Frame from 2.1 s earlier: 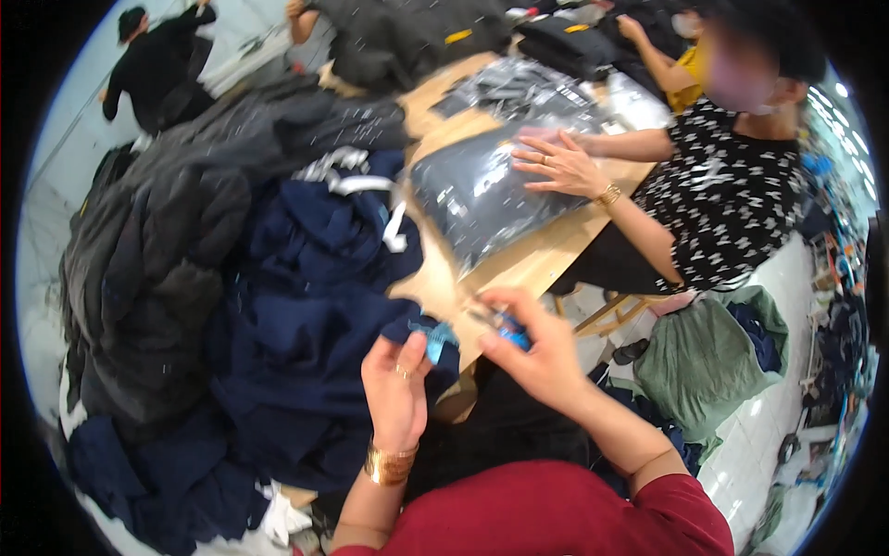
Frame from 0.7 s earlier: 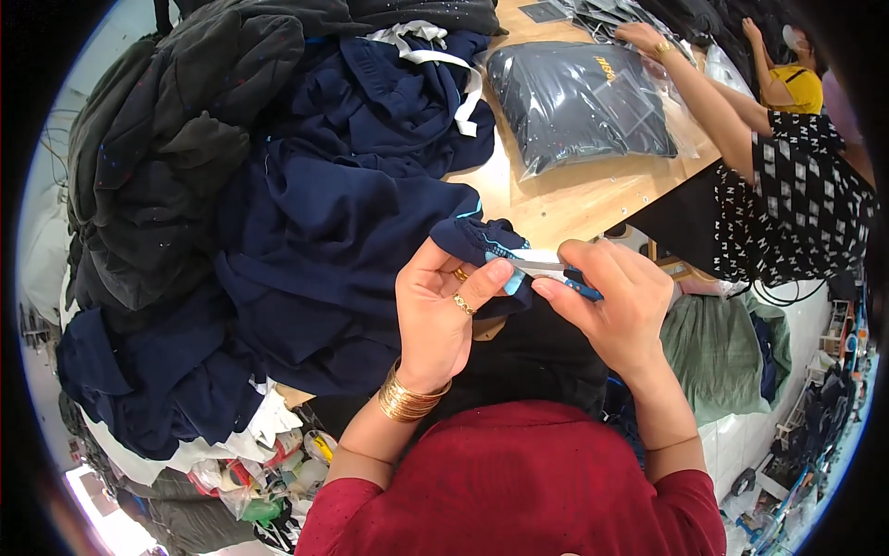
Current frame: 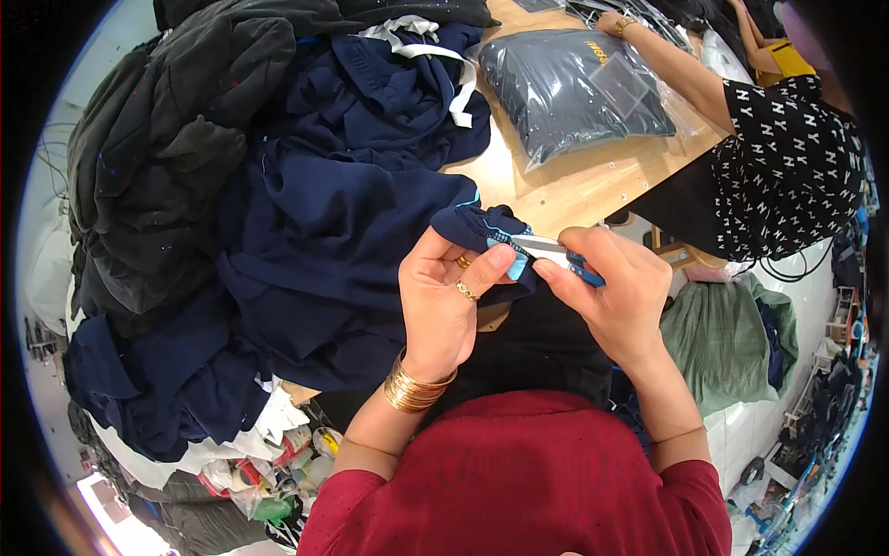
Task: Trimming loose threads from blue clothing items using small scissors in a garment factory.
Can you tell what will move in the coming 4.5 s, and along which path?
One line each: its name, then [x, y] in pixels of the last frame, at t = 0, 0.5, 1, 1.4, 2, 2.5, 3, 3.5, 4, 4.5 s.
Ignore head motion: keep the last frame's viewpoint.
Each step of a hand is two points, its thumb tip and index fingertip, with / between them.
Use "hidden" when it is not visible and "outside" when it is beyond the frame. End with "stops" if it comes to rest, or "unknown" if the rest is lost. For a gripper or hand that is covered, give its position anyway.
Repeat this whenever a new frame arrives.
blue-handled thread snips: [558, 256] [557, 257] [563, 261] [564, 259] [564, 256] [571, 260] [569, 262] [572, 261] [576, 267] [573, 257]
left hand: [506, 252]/[492, 222] [509, 257]/[496, 226] [496, 242]/[505, 220] [499, 240]/[510, 223] [500, 242]/[516, 223] [486, 236]/[509, 225] [492, 236]/[517, 226] [501, 240]/[518, 226] [509, 248]/[521, 223] [518, 253]/[521, 225]
right hand: [537, 269]/[566, 247] [537, 269]/[566, 246] [539, 272]/[571, 251] [543, 270]/[572, 243] [540, 266]/[570, 244] [551, 269]/[581, 247] stops

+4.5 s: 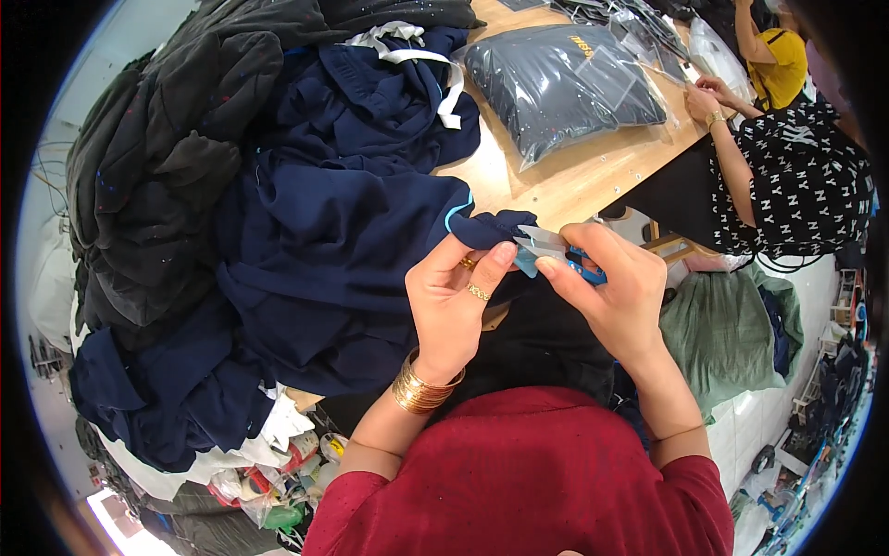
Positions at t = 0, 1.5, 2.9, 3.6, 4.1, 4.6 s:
right hand: [539, 268]/[564, 241] [533, 270]/[560, 248] [546, 278]/[571, 256] stops

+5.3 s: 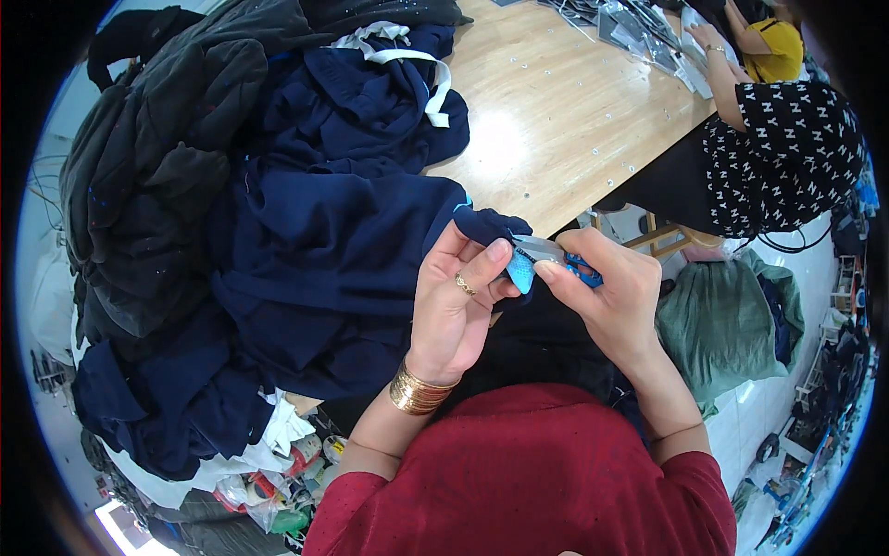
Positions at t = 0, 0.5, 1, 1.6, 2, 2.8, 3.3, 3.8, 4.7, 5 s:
blue-handled thread snips: [560, 257] [565, 255] [566, 255] [575, 268] [609, 218] [566, 256] [562, 253] [561, 249] [477, 190] [438, 194]
navy garment with light blue trim: [340, 264] [340, 264] [340, 261] [345, 263] [341, 260] [344, 257] [344, 253] [347, 249] [303, 276] [285, 297]
left hand: [497, 242]/[496, 220] [505, 242]/[495, 217] [510, 243]/[493, 215] [517, 246]/[509, 222] [515, 245]/[505, 220] [520, 253]/[493, 218] [518, 250]/[492, 215] [516, 246]/[491, 212] [416, 297]/[422, 279] [355, 326]/[365, 318]
right hand: [535, 268]/[562, 251] [539, 268]/[569, 249] [543, 267]/[570, 246] [546, 256]/[547, 232] [568, 222]/[570, 211] [542, 270]/[566, 243] [540, 267]/[561, 243] [537, 259]/[557, 241] [452, 248]/[447, 221] [414, 248]/[411, 219]

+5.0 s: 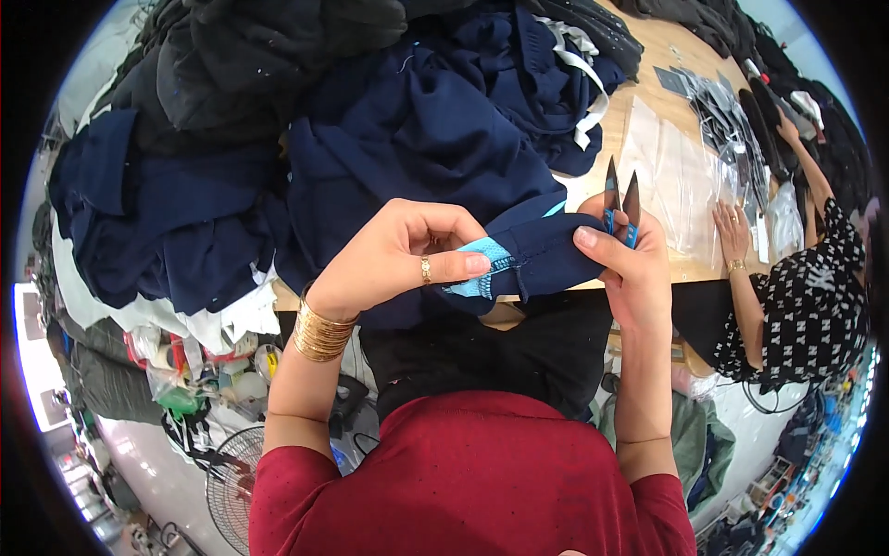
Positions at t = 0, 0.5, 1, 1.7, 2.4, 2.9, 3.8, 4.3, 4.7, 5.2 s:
blue-handled thread snips: [621, 208] [612, 205] [605, 259] [659, 183] [598, 219] [653, 294] [622, 306] [625, 304] [629, 306] [633, 306]
navy garment with light blue trim: [417, 188] [403, 183] [441, 186] [439, 192] [432, 193] [471, 190] [483, 201] stops
left hand: [486, 263]/[488, 260] [479, 241]/[489, 248] [434, 181]/[447, 160] [515, 254]/[515, 270] [556, 280]/[548, 293] [592, 267]/[595, 264] [604, 277]/[610, 262] stops
right hand: [574, 233]/[579, 208] [569, 226]/[574, 211] [579, 238]/[581, 217] [619, 201]/[620, 181] [570, 219]/[570, 200] [629, 296]/[647, 270] [600, 305]/[624, 296] [606, 301]/[625, 297] [609, 301]/[630, 299] [613, 301]/[634, 300]

